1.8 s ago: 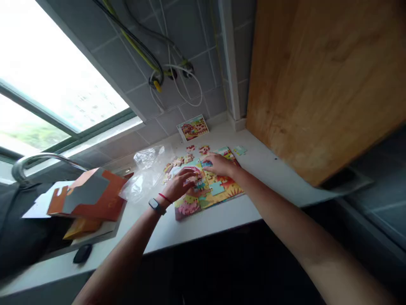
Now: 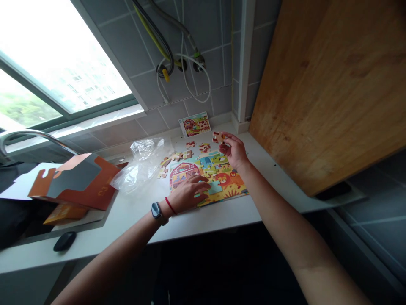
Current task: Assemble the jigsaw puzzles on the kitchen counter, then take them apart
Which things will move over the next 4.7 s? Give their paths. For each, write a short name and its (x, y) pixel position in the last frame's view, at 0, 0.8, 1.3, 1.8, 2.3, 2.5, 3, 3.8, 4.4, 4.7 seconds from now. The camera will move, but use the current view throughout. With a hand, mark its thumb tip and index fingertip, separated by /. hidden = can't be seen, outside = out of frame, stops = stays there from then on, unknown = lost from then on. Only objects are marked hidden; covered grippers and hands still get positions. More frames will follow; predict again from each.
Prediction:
light teal puzzle piece: (214, 188) (218, 189) (221, 195) (220, 197) (206, 171) (209, 177) (217, 193) stops
cow-patterned puzzle piece: (218, 137) (221, 141) (220, 144) (216, 148) (216, 147) (217, 147) (223, 184) stops
left hand: (208, 195)/(212, 189) (217, 193)/(218, 182) (218, 199)/(219, 192) (216, 195)/(218, 197) (202, 174)/(204, 176) (218, 194)/(217, 199) (177, 175)/(180, 178) (177, 159)/(182, 156) (178, 162)/(181, 158) (179, 165)/(182, 158)
right hand: (222, 138)/(223, 133) (221, 139)/(224, 138) (217, 141)/(221, 140) (214, 144)/(218, 143) (214, 143)/(218, 143) (214, 143)/(218, 142) (216, 178)/(220, 178) (203, 152)/(204, 148) (196, 148)/(204, 148) unknown

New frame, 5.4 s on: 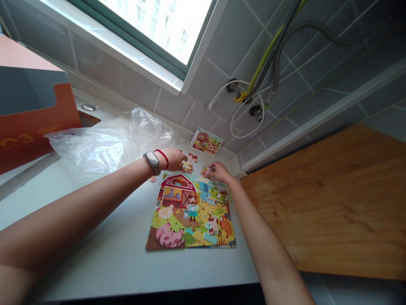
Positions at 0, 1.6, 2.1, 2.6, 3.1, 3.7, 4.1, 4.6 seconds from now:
yellow and brown spotted puzzle piece: (206, 172) (214, 175) stops
right hand: (205, 176)/(209, 169) (219, 206)/(220, 204) (225, 215)/(223, 210) (209, 231)/(218, 210) (211, 228)/(214, 214) (209, 233)/(212, 217) (202, 231)/(204, 212) (201, 231)/(201, 210)

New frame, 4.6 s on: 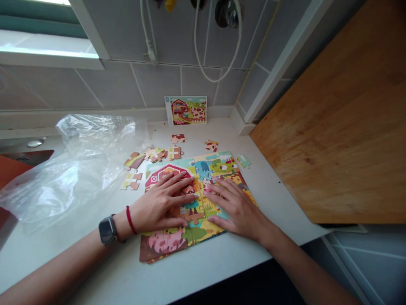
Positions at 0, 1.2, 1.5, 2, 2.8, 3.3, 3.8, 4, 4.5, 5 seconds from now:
cow-patterned puzzle piece: hidden hidden (230, 201) (230, 201) (234, 203) (234, 202) (219, 182) (221, 182) (213, 186) (226, 189)
left hand: (185, 222)/(198, 197) (186, 208)/(192, 203) (181, 202)/(189, 201) (177, 195)/(182, 198) (177, 195)/(181, 200) stops
right hand: (208, 219)/(202, 195) (216, 197)/(207, 197) (255, 175)/(245, 176) (251, 181)/(238, 183) (234, 211)/(236, 197) (241, 205)/(237, 194) (225, 177)/(220, 172) (225, 179)/(218, 173) (224, 187)/(218, 181) (233, 190)/(230, 185)

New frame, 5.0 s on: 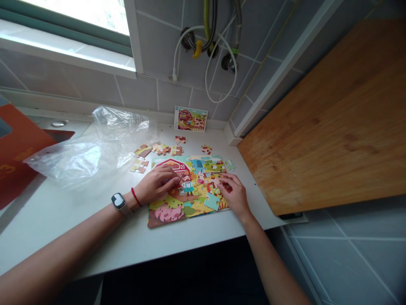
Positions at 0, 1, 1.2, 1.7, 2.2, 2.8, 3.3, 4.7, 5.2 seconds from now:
red and pink puzzle piece: (180, 140) (180, 140) (180, 140) (180, 140) (186, 138) (208, 176) stops
left hand: (178, 179)/(180, 185) (153, 158)/(154, 154) (148, 158)/(150, 153) (150, 158)/(154, 156) (158, 161)/(160, 161) (162, 165)/(165, 166) stops
right hand: (220, 183)/(218, 180) (233, 189)/(230, 186) (227, 185)/(224, 183) (185, 147)/(180, 140) (186, 144)/(185, 139) (208, 175)/(209, 173) (210, 180)/(207, 174) (214, 183)/(206, 180) (215, 183)/(206, 181)

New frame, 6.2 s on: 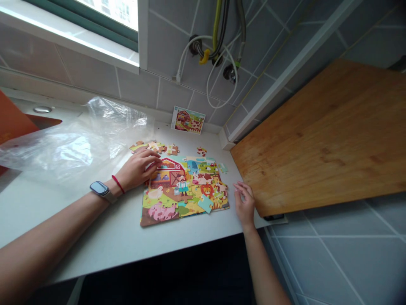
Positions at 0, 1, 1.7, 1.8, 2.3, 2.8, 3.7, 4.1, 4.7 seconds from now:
red and pink puzzle piece: (204, 179) (204, 179) (204, 179) (204, 179) (204, 179) (204, 179) (205, 181) (208, 184) (209, 186)
left hand: (159, 164)/(163, 165) (158, 161)/(159, 159) (160, 162)/(160, 161) (160, 162)/(160, 161) (162, 170)/(165, 168) (175, 180)/(179, 180) (208, 190)/(210, 186) (205, 188)/(208, 188) (203, 186)/(211, 183)
right hand: (237, 189)/(233, 185) (230, 190)/(225, 183) (228, 190)/(226, 183) (230, 192)/(227, 184) (219, 187)/(223, 176) (223, 184)/(223, 176) (216, 190)/(211, 181) (215, 197)/(217, 179) (204, 214)/(207, 190)

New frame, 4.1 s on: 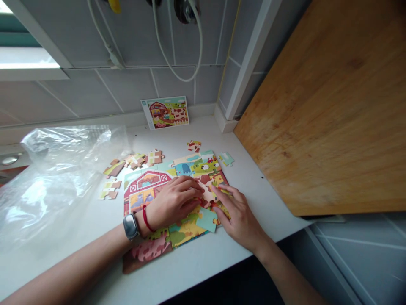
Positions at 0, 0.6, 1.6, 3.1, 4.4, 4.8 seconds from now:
left hand: (199, 201)/(205, 198) (196, 199)/(206, 192) (202, 241)/(216, 210) (183, 178)/(187, 184) (193, 190)/(198, 194) (193, 189)/(198, 191)
right hand: (218, 207)/(211, 185) (207, 233)/(201, 204) (222, 227)/(223, 195) (217, 219)/(205, 205) (215, 213)/(206, 200) (217, 205)/(219, 199)

